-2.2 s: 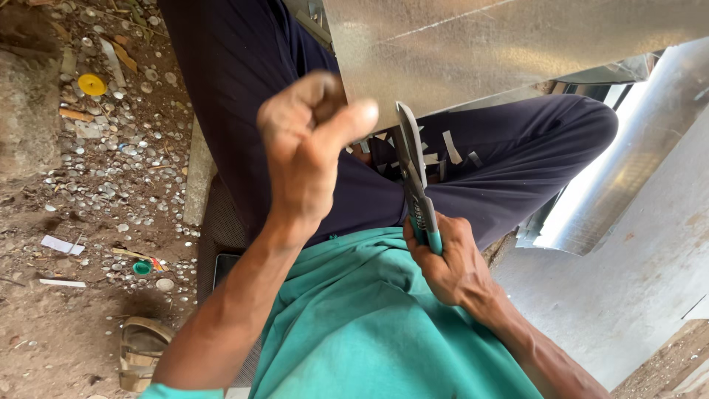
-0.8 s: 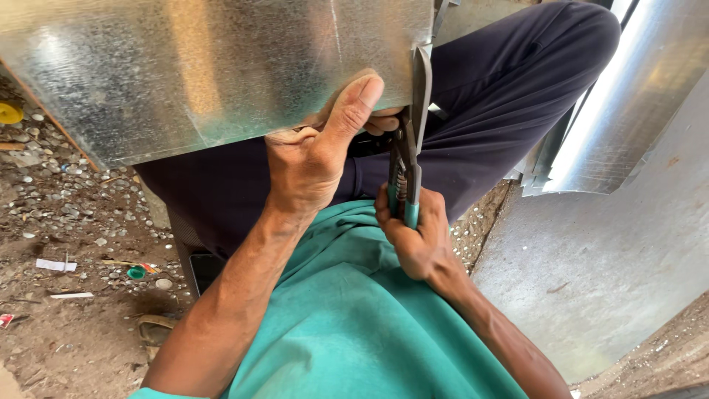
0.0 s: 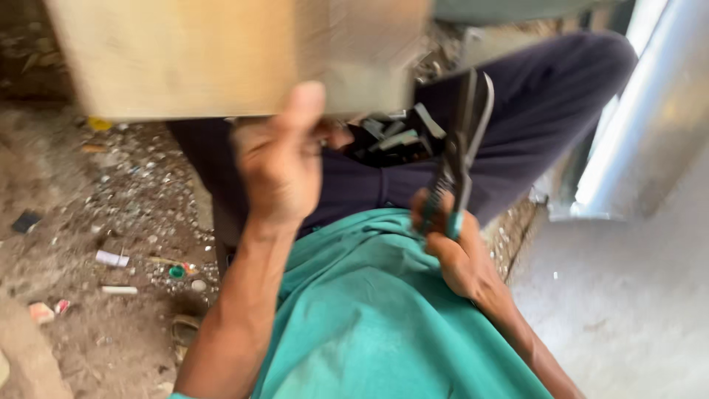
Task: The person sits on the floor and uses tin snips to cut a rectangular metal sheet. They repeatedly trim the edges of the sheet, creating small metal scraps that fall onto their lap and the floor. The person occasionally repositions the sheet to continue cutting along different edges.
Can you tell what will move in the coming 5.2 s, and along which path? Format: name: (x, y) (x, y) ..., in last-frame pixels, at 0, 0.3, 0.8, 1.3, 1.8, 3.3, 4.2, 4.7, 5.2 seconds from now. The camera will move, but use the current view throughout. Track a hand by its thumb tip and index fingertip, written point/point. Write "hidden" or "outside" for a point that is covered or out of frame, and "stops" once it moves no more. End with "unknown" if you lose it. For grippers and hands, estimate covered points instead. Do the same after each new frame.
tin snips with teal handles: (459, 161) (437, 151) (439, 151) (438, 149) (381, 199) (428, 186) (534, 178) (572, 158) (610, 209)
galvanized metal sheet with notched corners: (244, 55) (321, 47) (325, 56) (323, 55) (214, 75) (282, 33) (282, 33) outside (307, 3)
left hand: (325, 89)/(340, 87) (433, 93)/(431, 77) (433, 96)/(433, 78) (432, 91)/(433, 76) (207, 157)/(183, 135) (351, 136)/(332, 120) (313, 219)/(328, 162) (64, 80)/(88, 29) (385, 160)/(392, 142)
right hand: (432, 243)/(415, 212) (403, 234)/(390, 202) (406, 234)/(396, 213) (396, 227)/(393, 217) (432, 267)/(385, 224) (438, 245)/(427, 238) (492, 228)/(482, 209) (524, 227)/(516, 206) (521, 244)/(515, 233)

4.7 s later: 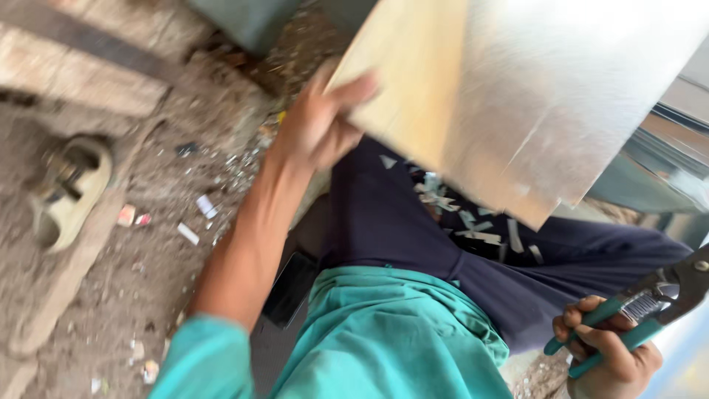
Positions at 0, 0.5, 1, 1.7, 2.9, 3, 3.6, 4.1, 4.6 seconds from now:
tin snips with teal handles: (654, 297) (682, 361) (539, 310) (538, 306) (572, 313) (588, 311) (602, 305) (627, 305) (640, 298)
galvanized metal sheet with notched corners: (515, 94) (487, 103) (535, 130) (545, 149) (597, 130) (608, 128) (602, 133) (609, 140) (594, 141)
left hand: (370, 78)/(385, 62) (500, 221)/(507, 213) (592, 244)/(595, 237) (600, 250)/(602, 243) (597, 293)/(597, 295) (600, 296)/(599, 296) (592, 299)/(592, 300) (589, 308)/(591, 306) (582, 309)/(583, 304)
right hand: (588, 344)/(586, 320) (581, 360)/(578, 346) (484, 351)/(492, 302) (497, 331)/(496, 312) (528, 328)/(528, 319) (538, 334)/(545, 316) (545, 324)/(545, 302) (557, 319)/(558, 302) (572, 307)/(570, 293)

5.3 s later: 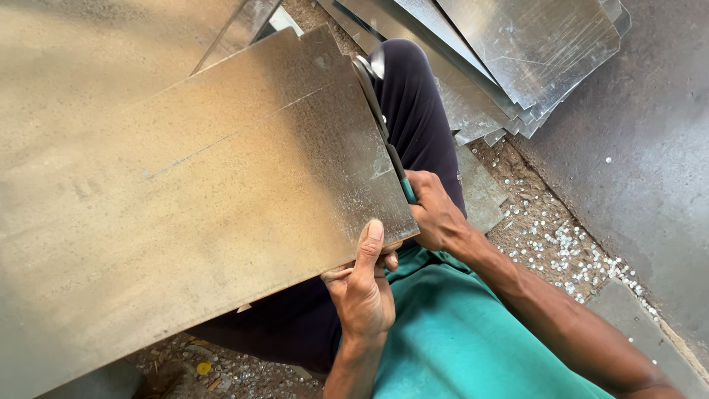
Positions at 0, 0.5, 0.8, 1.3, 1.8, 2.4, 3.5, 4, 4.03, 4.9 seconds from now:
tin snips with teal handles: (383, 133) (368, 186) (360, 212) (291, 269) (358, 250) (367, 225) (316, 227) (353, 225) (349, 230) (304, 250)
galvanized metal sheet with notched corners: (199, 205) (189, 206) (140, 240) (147, 242) (111, 243) (40, 236) (64, 331) (168, 245) (170, 245) (180, 233)
left hand: (375, 231)/(372, 225) (365, 232)/(351, 219) (191, 309)/(194, 312) (200, 324)/(190, 327) (82, 301)/(129, 307) (55, 376)/(75, 356) outside (192, 306)/(206, 281) (196, 310)/(208, 288) (124, 277)/(141, 283)
right hand: (385, 201)/(378, 191) (383, 192)/(371, 192) (390, 251)/(389, 257) (342, 288)/(335, 281) (412, 264)/(416, 260) (417, 233)/(427, 235) (366, 223)/(372, 225) (415, 255)/(395, 254) (409, 260)/(387, 258) (351, 276)/(347, 283)

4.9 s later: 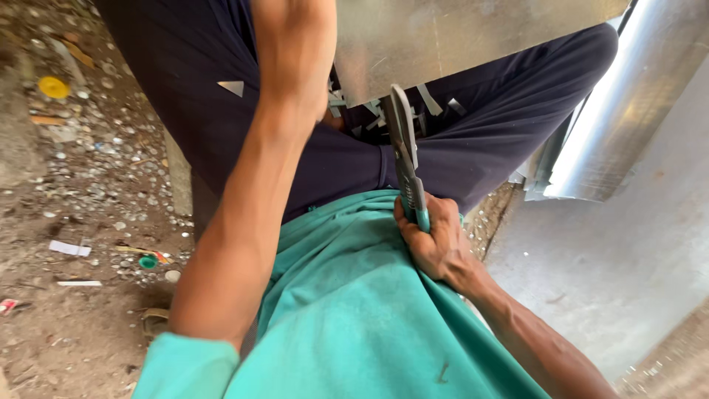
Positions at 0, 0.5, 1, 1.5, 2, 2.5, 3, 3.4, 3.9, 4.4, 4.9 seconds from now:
tin snips with teal handles: (407, 161) (466, 157) (474, 152) (448, 200) (373, 160) (381, 157) (380, 140) (458, 184) (488, 135) (490, 128) (471, 177)
galvanized metal sheet with notched corners: (454, 39) (390, 12) (396, 22) (409, 30) (386, 25) (390, 21) (372, 14) (384, 11) outside outside outside
left hand: outside/(338, 1) (497, 56)/(491, 45) (495, 70)/(495, 56) (343, 88)/(330, 45) (316, 116)/(268, 83) (316, 125)/(271, 94) (291, 109)/(268, 64) (312, 51)/(310, 34) (528, 69)/(525, 65) (524, 80)/(522, 68) (500, 56)/(486, 48)
right hand: (418, 224)/(407, 224) (436, 230)/(425, 198) (441, 217)/(428, 202) (462, 270)/(435, 236) (406, 247)/(360, 184) (404, 220)/(395, 215) (411, 202)/(408, 199) (450, 238)/(440, 236) (444, 207)/(442, 158) (439, 199)/(433, 178) (454, 240)/(443, 190)

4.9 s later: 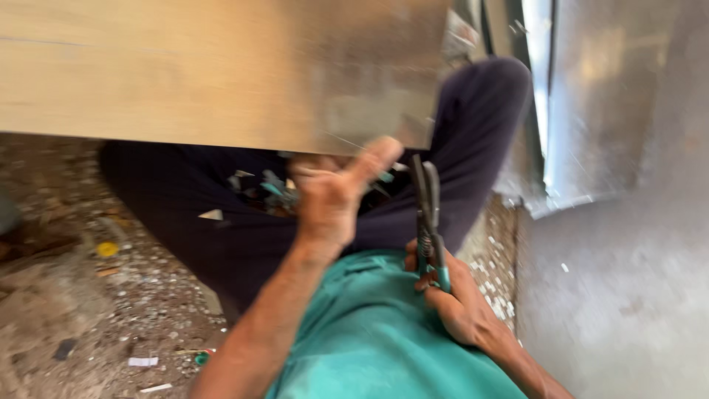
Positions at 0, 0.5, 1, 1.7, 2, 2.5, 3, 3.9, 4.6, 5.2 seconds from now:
tin snips with teal handles: (429, 227) (410, 203) (423, 249) (346, 207) (346, 200) (424, 219) (413, 226) (459, 242) (455, 280) (455, 280)
galvanized metal sheet with notched corners: (227, 69) (230, 99) (221, 96) (267, 92) (279, 94) (262, 56) (523, 98) hidden (636, 99) (673, 90)
thin curled metal strip: hidden hidden hidden hidden hidden hidden hidden (526, 71) (547, 71) (564, 70)
left hand: (385, 143)/(372, 139) (388, 154)/(378, 144) (363, 200)/(357, 186) (284, 173)/(262, 149) (293, 174)/(258, 151) (265, 177)/(271, 157) (525, 251)/(515, 246) unknown
right hand: (431, 292)/(408, 245) (410, 267)/(402, 256) (452, 296)/(436, 281) (444, 249)/(412, 220) (445, 241)/(416, 216) (483, 237)/(474, 231) (435, 293)/(434, 277) (426, 297)/(421, 294) (527, 198)/(525, 198) (619, 171)/(627, 151)

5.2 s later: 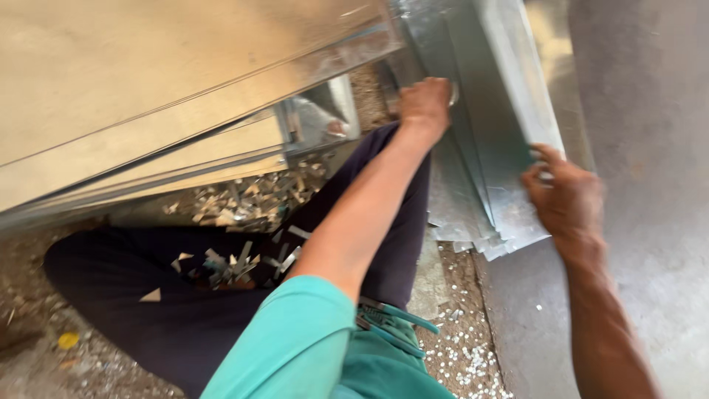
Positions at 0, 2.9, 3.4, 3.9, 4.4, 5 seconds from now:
tin snips with teal handles: (379, 318) (366, 296) (240, 319) (308, 363) (277, 343) (299, 289)
galvanized metal sheet with notched corners: (512, 100) (363, 160) stops
uncut rectangular metal sheet: (155, 67) (106, 180) outside outside outside (29, 288)
left hand: (433, 101)/(438, 98) outside (204, 314)/(256, 314) (270, 363)/(307, 365) (246, 356)/(285, 350) (118, 320)/(140, 311)
right hand: (528, 170)/(529, 151) (346, 339)/(328, 331) (309, 370)/(327, 356) (333, 342)/(328, 333) (322, 360)/(297, 327) (337, 343)/(314, 326)

